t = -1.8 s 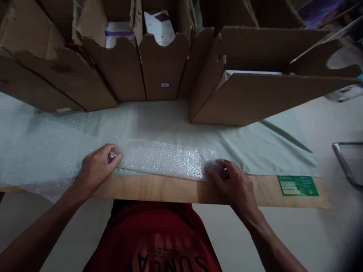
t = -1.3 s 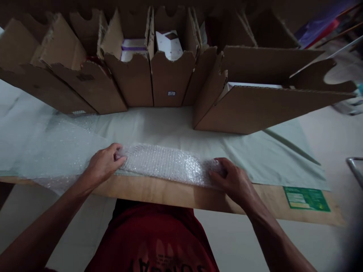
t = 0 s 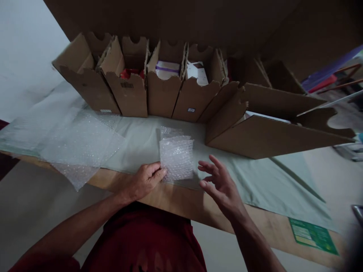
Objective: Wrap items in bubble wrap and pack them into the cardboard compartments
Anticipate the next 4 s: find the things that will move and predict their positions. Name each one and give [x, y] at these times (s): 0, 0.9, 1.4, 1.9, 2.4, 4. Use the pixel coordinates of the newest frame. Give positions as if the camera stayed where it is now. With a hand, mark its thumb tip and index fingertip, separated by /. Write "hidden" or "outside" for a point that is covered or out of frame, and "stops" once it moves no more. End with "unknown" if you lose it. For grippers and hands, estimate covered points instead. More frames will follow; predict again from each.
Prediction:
clear bubble wrap sheet: [176, 156] [173, 153] [170, 152] [168, 152] [170, 161] [265, 102]
left hand: [166, 170]/[159, 180] [161, 161]/[161, 145] [168, 178]/[170, 168] [159, 160]/[160, 150] [161, 166]/[158, 155] [235, 122]/[240, 126]
right hand: [201, 178]/[209, 155] [185, 165]/[188, 147] [179, 171]/[174, 171] [178, 167]/[175, 160] [176, 164]/[170, 160] unknown

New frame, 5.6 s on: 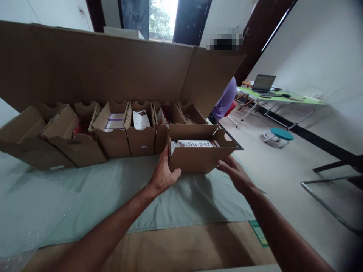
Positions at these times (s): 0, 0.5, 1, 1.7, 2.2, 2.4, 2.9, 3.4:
clear bubble wrap sheet: [10, 220] [10, 220] [5, 218] outside [100, 211] [117, 218] [116, 208] [112, 205]
cardboard bin with white Su-per Meal carton: [199, 151] [164, 159] stops
left hand: [177, 170]/[168, 145] [162, 182]/[158, 157] [6, 270]/[16, 252] outside/[13, 265] [65, 251]/[62, 222] [101, 243]/[109, 227] [91, 235]/[98, 226] [67, 231]/[66, 214]

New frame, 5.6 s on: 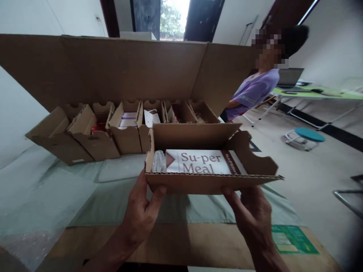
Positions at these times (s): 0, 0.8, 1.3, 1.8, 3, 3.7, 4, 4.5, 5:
clear bubble wrap sheet: [159, 161] [170, 162] [194, 161] hidden hidden hidden hidden hidden hidden
cardboard bin with white Su-per Meal carton: [207, 165] [204, 186] [238, 195] [260, 190] [237, 136] [226, 122] stops
cardboard bin with shiny red snack packets: [203, 113] [203, 113] [203, 113] [203, 113] [203, 113] [205, 127] [208, 137] [263, 205] [211, 149]
left hand: [163, 184]/[158, 164] [167, 182]/[160, 164] [195, 192]/[186, 166] [213, 215]/[197, 179] [218, 201]/[223, 197] [218, 199]/[223, 195] [204, 191]/[209, 179] [200, 205]/[199, 177] [179, 174]/[172, 152]
right hand: [224, 183]/[226, 174] [215, 227]/[235, 202] unknown

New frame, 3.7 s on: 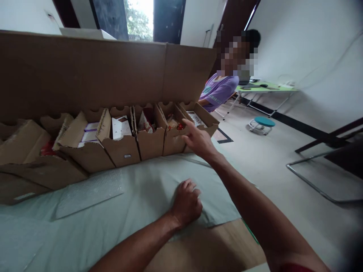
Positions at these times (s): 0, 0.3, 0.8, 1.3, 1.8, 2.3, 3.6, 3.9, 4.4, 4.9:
clear bubble wrap sheet: [91, 193] [91, 193] [91, 193] [91, 193] [91, 193] [84, 193] [131, 223] [136, 217] [136, 230] [135, 247]
cardboard bin with shiny red snack packets: [174, 130] [179, 141] [236, 205] [186, 152] [181, 149] stops
left hand: [199, 201]/[203, 195] [184, 197]/[187, 183] [179, 217]/[175, 184] [156, 185]/[146, 161] [125, 252]/[136, 231] [107, 270]/[118, 256] unknown
right hand: [185, 137]/[183, 125] [191, 145]/[187, 144] unknown

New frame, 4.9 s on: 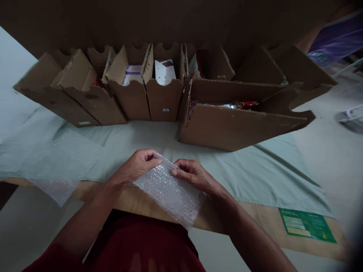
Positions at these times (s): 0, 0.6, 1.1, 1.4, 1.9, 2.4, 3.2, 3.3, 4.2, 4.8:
clear bubble wrap sheet: [169, 189] [160, 151] [161, 163] [165, 175] [149, 182] [153, 169] [144, 168] [143, 169] [155, 182] [155, 189]
left hand: [162, 161]/[160, 160] [125, 158]/[128, 159] [153, 181]/[163, 172] [147, 172]/[160, 175] [140, 188]/[146, 186] [136, 176]/[136, 183] [131, 179]/[131, 184] [131, 179]/[130, 182] [148, 180]/[153, 177] [140, 179]/[147, 185]
right hand: [172, 172]/[175, 176] [190, 167]/[185, 170] [183, 178]/[176, 179] [184, 184]/[172, 179] [165, 188]/[160, 185] [159, 171]/[161, 154] [152, 163]/[150, 149] [152, 164]/[148, 154] [158, 180]/[169, 177] [173, 184]/[162, 185]

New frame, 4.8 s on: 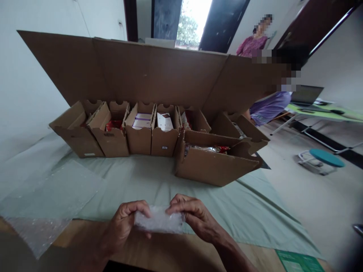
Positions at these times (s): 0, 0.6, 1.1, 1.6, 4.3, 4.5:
clear bubble wrap sheet: [159, 221] [156, 226] [164, 201] [195, 192] hidden hidden
left hand: [145, 211]/[149, 219] [155, 223]/[165, 224] [162, 207]/[163, 210] [161, 222]/[163, 217] [98, 216]/[105, 211] [66, 220]/[70, 211]
right hand: [176, 213]/[165, 217] [160, 237]/[167, 227] [165, 198]/[169, 195] [203, 182]/[203, 181] [165, 196]/[151, 200] [160, 193]/[152, 194]

